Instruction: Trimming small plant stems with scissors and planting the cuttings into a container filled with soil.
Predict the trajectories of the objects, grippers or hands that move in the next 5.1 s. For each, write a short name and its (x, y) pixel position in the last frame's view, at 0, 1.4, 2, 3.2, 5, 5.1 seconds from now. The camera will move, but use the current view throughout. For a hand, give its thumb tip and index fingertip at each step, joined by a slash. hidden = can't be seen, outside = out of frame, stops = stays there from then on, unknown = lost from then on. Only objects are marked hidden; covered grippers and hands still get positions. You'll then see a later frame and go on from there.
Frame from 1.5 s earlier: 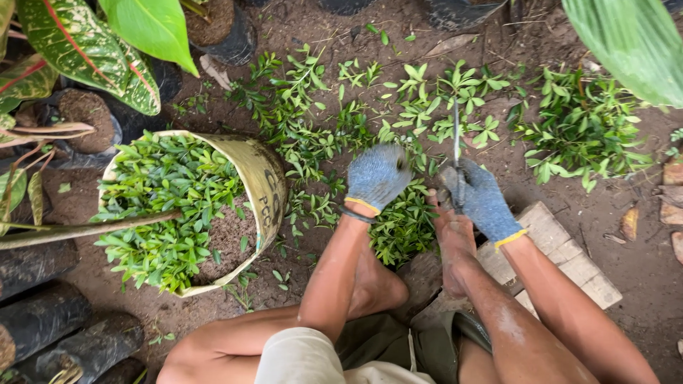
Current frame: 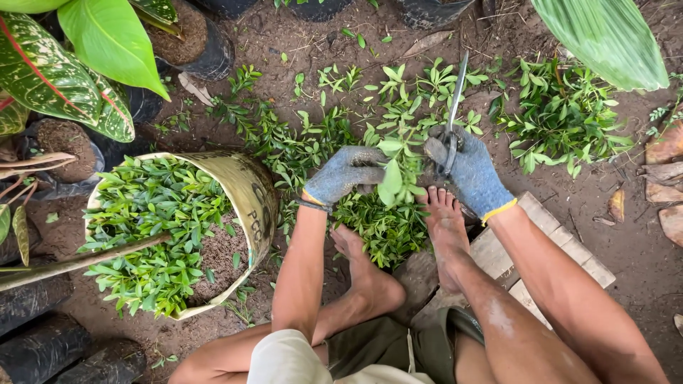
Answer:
metal scissors: (454, 117) (482, 95) (426, 178) (419, 190) (429, 201) (432, 202)
sprig with broad pale leaves: (397, 169) (421, 149) hidden hidden hidden hidden
leafy green sprig: hidden hidden (374, 130) (371, 132) (375, 148) (377, 149)
left hand: (381, 174)/(384, 168) (416, 162)/(409, 164) (374, 140)/(369, 144) (358, 151)/(358, 140) (360, 162)/(363, 146) (358, 161)/(362, 146)
right hand: (427, 150)/(431, 135) (432, 127)/(458, 123) (433, 194)/(428, 201) (428, 223)/(425, 200) (460, 211)/(446, 195) (454, 216)/(446, 192)

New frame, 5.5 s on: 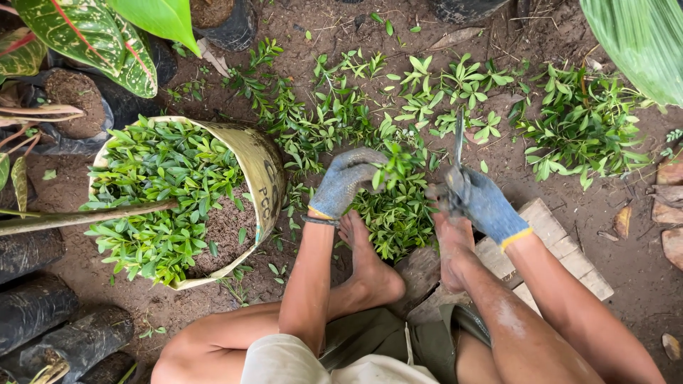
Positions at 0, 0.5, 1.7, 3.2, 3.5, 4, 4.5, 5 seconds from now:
metal scissors: (458, 160) (499, 128) (439, 186) (429, 174) (432, 173) (464, 160) (447, 174) (415, 173)
leafy green sprig: (394, 165) (379, 142) hidden hidden hidden hidden hidden hidden
dark green leafy stem: hidden hidden hidden hidden (278, 91) (278, 91) (335, 67) (355, 110)
left hand: (378, 169)/(384, 159) (385, 146)/(382, 127) (410, 149)/(398, 138) (419, 158)/(410, 150) (422, 156)/(415, 148) (344, 107)/(325, 99) (322, 85)/(321, 84) (366, 132)/(364, 126)
right hand: (448, 193)/(438, 191) (440, 222)/(435, 192) (443, 219)/(438, 197) (426, 202)/(425, 189) (426, 198)/(426, 194) (454, 175)/(448, 179) (434, 204)/(443, 194) (418, 198)/(414, 185)

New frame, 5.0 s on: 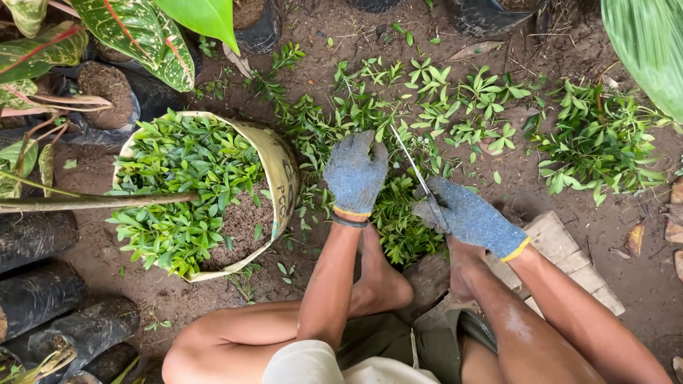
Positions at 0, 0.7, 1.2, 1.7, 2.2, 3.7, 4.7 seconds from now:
metal scissors: (423, 183) (427, 170) (476, 146) (477, 171) (479, 172) (453, 155) (444, 177)
dark green leafy stem: (368, 119) (401, 136) (393, 157) hidden hidden hidden hidden
dark green branching sprig: (273, 73) (273, 73) (273, 73) (273, 73) (291, 58) (418, 148) hidden
left hand: (376, 142)/(374, 136) (400, 148)/(394, 150) (390, 162)/(385, 156) (294, 111)/(289, 104) (296, 94)/(295, 94) (399, 141)/(397, 139) (331, 110)/(327, 108)
right hand: (426, 208)/(422, 195) (422, 194)/(426, 193) (450, 180)/(453, 173) (433, 217)/(430, 211) (448, 215)/(452, 214) (441, 211)/(442, 179) (441, 222)/(435, 220)

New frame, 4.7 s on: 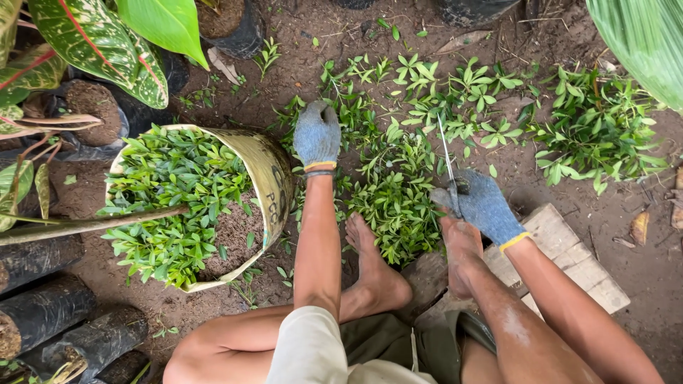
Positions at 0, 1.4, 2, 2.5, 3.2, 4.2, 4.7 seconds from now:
metal scissors: (449, 171) (461, 183) (433, 186) (457, 205) (489, 151) (459, 139) (452, 196)
small light green sprig: (267, 55) (267, 55) (267, 55) (267, 55) (415, 137) (425, 164) (401, 150)
sprig with long pale leaves: hidden (310, 93) (387, 107) hidden hidden hidden hidden
left hand: (332, 110)/(329, 108) (310, 107)/(307, 105) (382, 132)/(374, 121) (304, 70)/(284, 62) (397, 149)/(397, 143) (429, 167)/(424, 172) (393, 148)/(393, 147)
right hand: (448, 216)/(442, 214) (452, 205)/(463, 203) (433, 214)/(437, 197) (446, 246)/(454, 226) (448, 231)/(449, 207) (443, 188)/(447, 175) (457, 229)/(455, 209)

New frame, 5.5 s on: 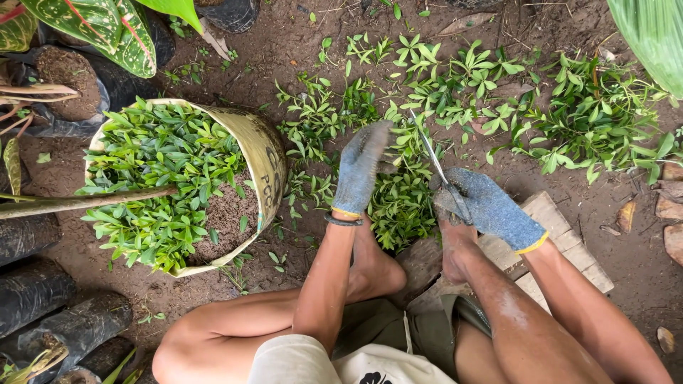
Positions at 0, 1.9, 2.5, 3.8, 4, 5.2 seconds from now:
metal scissors: (441, 173) (423, 180) (421, 177) (450, 161) (459, 165) (420, 162)
sprig with narrow leaves: hidden (374, 123) (375, 125) (375, 176) hidden hidden
left hand: (392, 133)/(392, 127) (363, 120)/(355, 108) (380, 126)/(379, 115) (368, 182)/(373, 173) (363, 154)/(371, 133) (381, 104)/(380, 96)
right hand: (443, 197)/(439, 184) (429, 207)/(437, 177) (476, 194)/(465, 180) (434, 182)/(441, 189) (447, 174)/(444, 186) (446, 213)/(446, 214)

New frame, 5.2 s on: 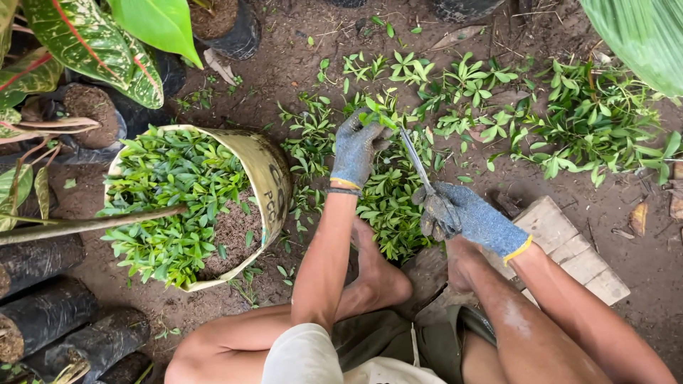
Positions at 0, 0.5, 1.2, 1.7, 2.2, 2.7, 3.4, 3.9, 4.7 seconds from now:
metal scissors: (424, 176) (438, 170) (443, 181) (441, 187) (436, 192) (434, 197) (451, 178) (456, 193) (458, 174)
bright green leafy sprig: (379, 114) (401, 114) (426, 132) (413, 141) hidden hidden hidden hidden hidden
left hand: (380, 124)/(379, 115) (376, 123)/(374, 113) (422, 140)/(417, 129) (418, 142)/(417, 136) (416, 157)/(414, 151) (381, 166)/(382, 169) (334, 148)/(304, 130) (325, 132)/(312, 117) (340, 151)/(308, 117)
right hand: (451, 226)/(453, 226) (433, 200)/(431, 198) (437, 207)/(438, 205) (437, 211)/(437, 192) (439, 219)/(439, 209) (446, 219)/(442, 194) (445, 206)/(448, 194) (452, 213)/(451, 204) (447, 196)/(448, 190)

